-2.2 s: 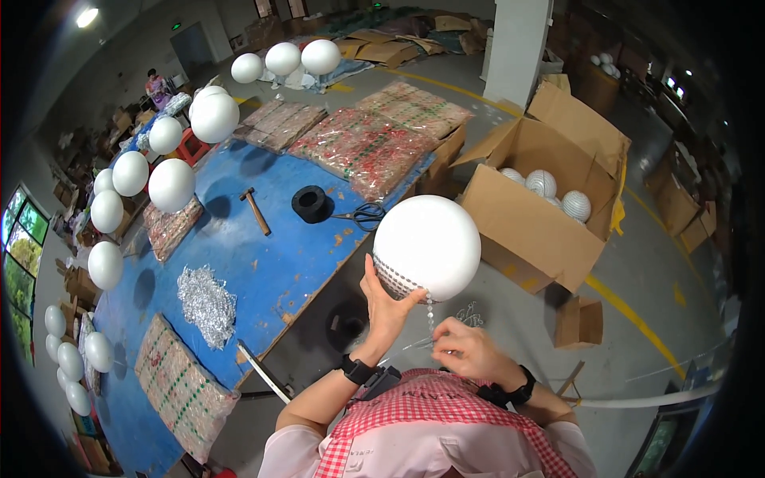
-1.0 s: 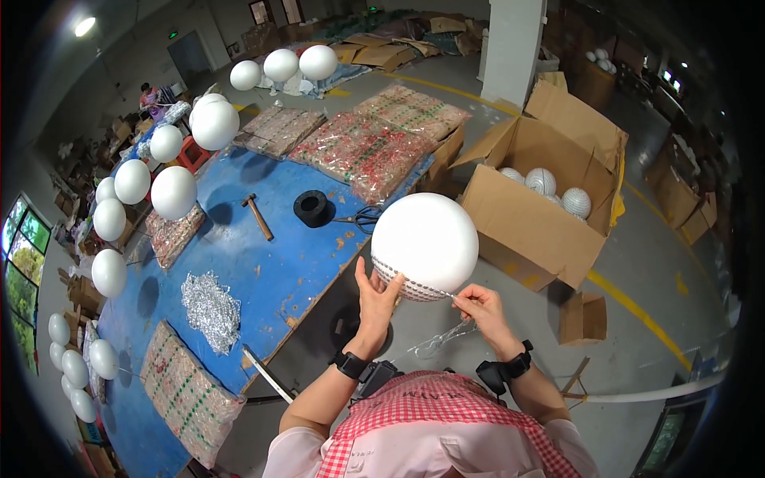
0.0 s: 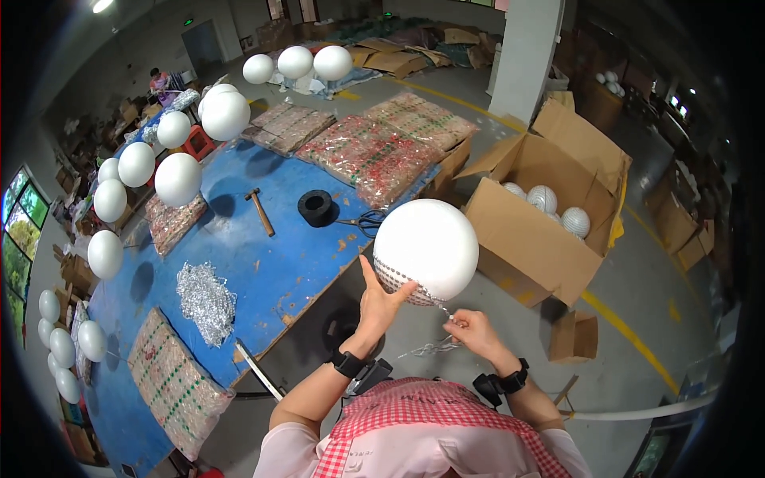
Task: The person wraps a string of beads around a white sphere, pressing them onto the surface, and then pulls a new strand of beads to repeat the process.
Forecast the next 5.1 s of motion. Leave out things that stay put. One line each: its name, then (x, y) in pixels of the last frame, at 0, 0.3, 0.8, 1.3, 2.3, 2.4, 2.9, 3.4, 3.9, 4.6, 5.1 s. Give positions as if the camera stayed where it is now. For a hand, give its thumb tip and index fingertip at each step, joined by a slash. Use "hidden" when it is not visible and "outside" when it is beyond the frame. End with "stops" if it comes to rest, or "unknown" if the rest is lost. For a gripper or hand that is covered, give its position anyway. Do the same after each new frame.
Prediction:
silver bead string: (442, 308) (466, 302) (454, 312) (461, 309) (457, 299) (457, 300) (454, 309) (448, 310) (437, 310) stops
left hand: (414, 286)/(363, 260) (408, 279)/(362, 258) (408, 280)/(365, 259) (411, 282)/(364, 258) (420, 289)/(367, 255) (421, 291)/(368, 256) (426, 297)/(376, 256) stops
right hand: (449, 323)/(453, 329) (486, 314)/(477, 320) (472, 322)/(471, 325) (481, 325)/(473, 324) (476, 306)/(464, 312) (478, 306)/(465, 310) (462, 320)/(461, 322) (458, 309)/(449, 311) (438, 319)/(435, 318) (442, 321)/(436, 322) (441, 326)/(436, 329)

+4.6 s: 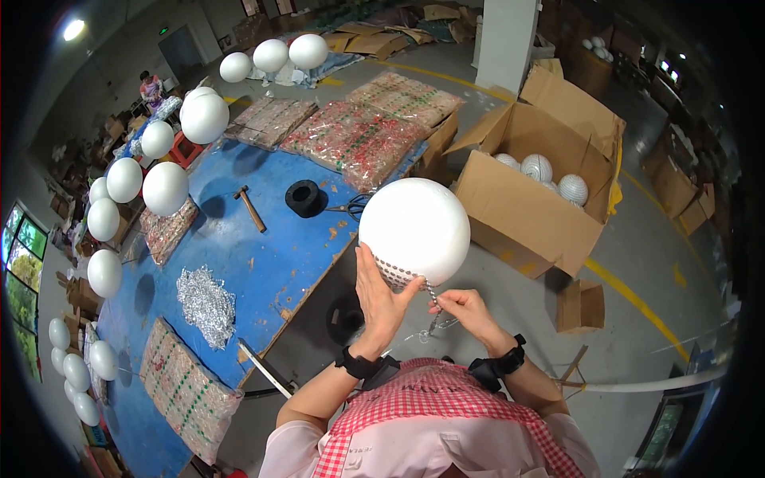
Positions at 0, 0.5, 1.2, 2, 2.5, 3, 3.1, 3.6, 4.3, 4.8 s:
silver bead string: (433, 296) (432, 296) (437, 289) (438, 282) (436, 282) (442, 273) (446, 278) (446, 292) (460, 300) (473, 292)
right hand: (437, 304)/(431, 305) (437, 309)/(432, 312) (451, 297)/(444, 298) (445, 287)/(449, 287) (441, 292)/(446, 294) (457, 281)/(458, 278) (460, 280)/(462, 278) (462, 308)/(461, 303) (474, 319)/(472, 319) (502, 301)/(494, 300)

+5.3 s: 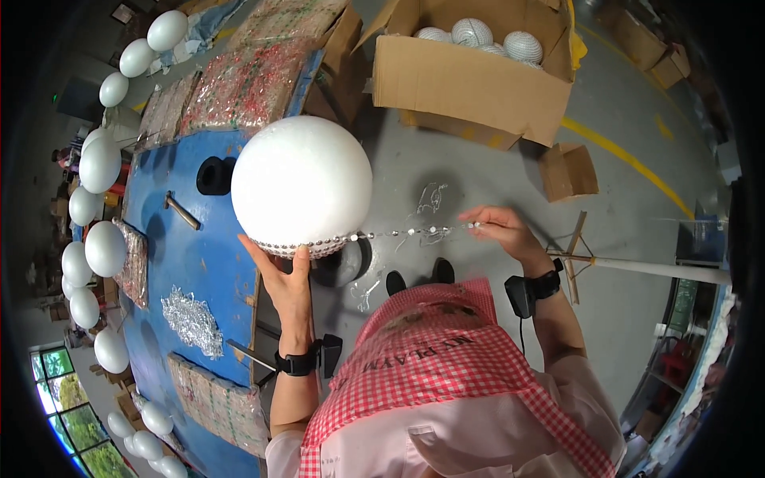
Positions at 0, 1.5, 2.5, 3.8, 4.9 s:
silver bead string: (412, 232) (408, 248) (455, 250) (422, 250) (415, 259)
left hand: (305, 246)/(241, 232) (305, 268)/(236, 249) (437, 254)/(435, 254) (409, 249)/(414, 249) (377, 306)/(371, 303)
right hand: (476, 230)/(475, 236) (470, 237)/(469, 243) (476, 256)/(475, 254) (432, 230)/(432, 236) (467, 222)/(467, 222)

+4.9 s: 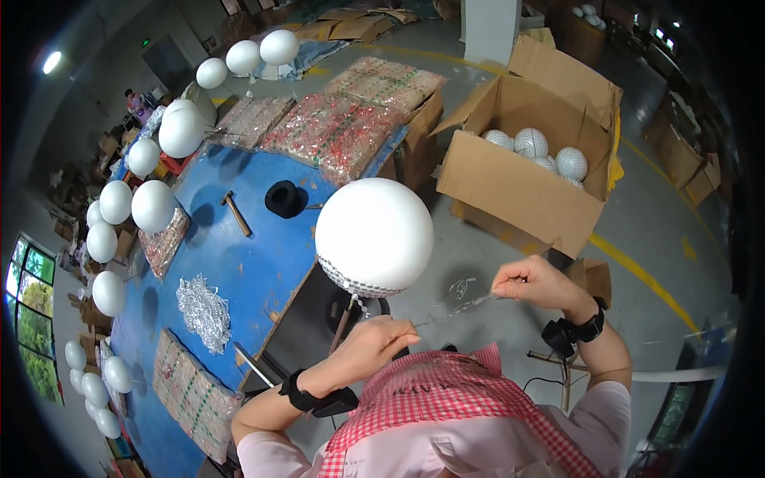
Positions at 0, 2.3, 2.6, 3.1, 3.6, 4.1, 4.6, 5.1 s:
silver bead string: (454, 311) (545, 340) (587, 348) (669, 353) (708, 356) hidden hidden (663, 434)
left hand: (415, 339)/(409, 337) (436, 335)/(433, 318) (532, 360)/(537, 343) (648, 354)/(647, 352) (722, 273)/(712, 278) unknown

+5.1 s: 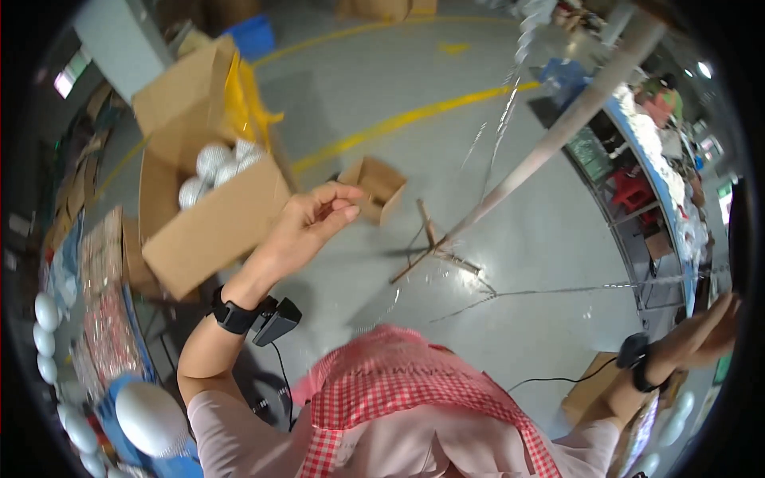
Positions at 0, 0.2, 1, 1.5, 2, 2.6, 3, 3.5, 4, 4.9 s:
silver bead string: (556, 290) (488, 318) (386, 355) (349, 377) (312, 373) (306, 384) (253, 439) (203, 441) (200, 451) (189, 425)
left hand: (350, 214)/(356, 200) (288, 291)/(293, 281) (284, 407)/(284, 401) (321, 388)/(323, 367) (237, 373)/(251, 378) (257, 398)/(250, 386) (199, 459)/(196, 451) (172, 444)/(174, 432) (174, 444)/(171, 443) (175, 440)/(173, 448)
right hand: (708, 309)/(724, 308) (589, 300)/(599, 291) (435, 344)/(440, 345) (376, 381)/(375, 377) (385, 376)/(388, 368) (390, 357)/(389, 346) (293, 390)/(289, 380) (236, 446)/(216, 433) (231, 465)/(221, 462) (213, 415)/(214, 412)

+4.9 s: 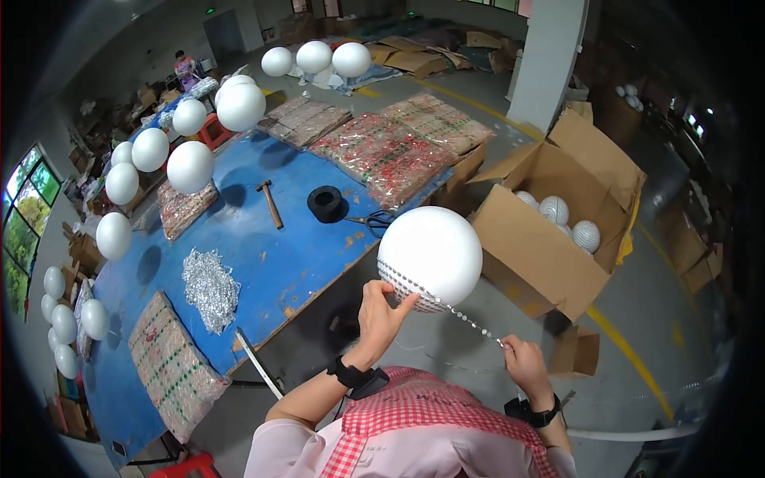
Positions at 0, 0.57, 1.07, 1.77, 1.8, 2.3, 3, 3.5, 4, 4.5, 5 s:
silver bead string: (467, 320) (465, 318) (458, 324) (468, 314) (470, 313) (466, 320) (451, 314) (453, 313) stops
left hand: (414, 296)/(386, 289) (413, 296)/(388, 287) (414, 293)/(391, 288) (412, 294)/(393, 290) (413, 293)/(393, 290) (410, 289)/(391, 288) (425, 309)/(406, 302) (422, 303)/(403, 297) (425, 311)/(408, 300) (420, 306)/(402, 292) (413, 295)/(390, 281)
right hand: (504, 348)/(501, 346) (501, 342)/(490, 328) (489, 355)/(480, 348) (502, 338)/(500, 334) (501, 337)/(499, 334) (498, 348)/(499, 339) (463, 326)/(457, 328) (464, 332)/(461, 334) (464, 324)/(460, 327) (470, 321)/(464, 322) (467, 319)/(465, 318)

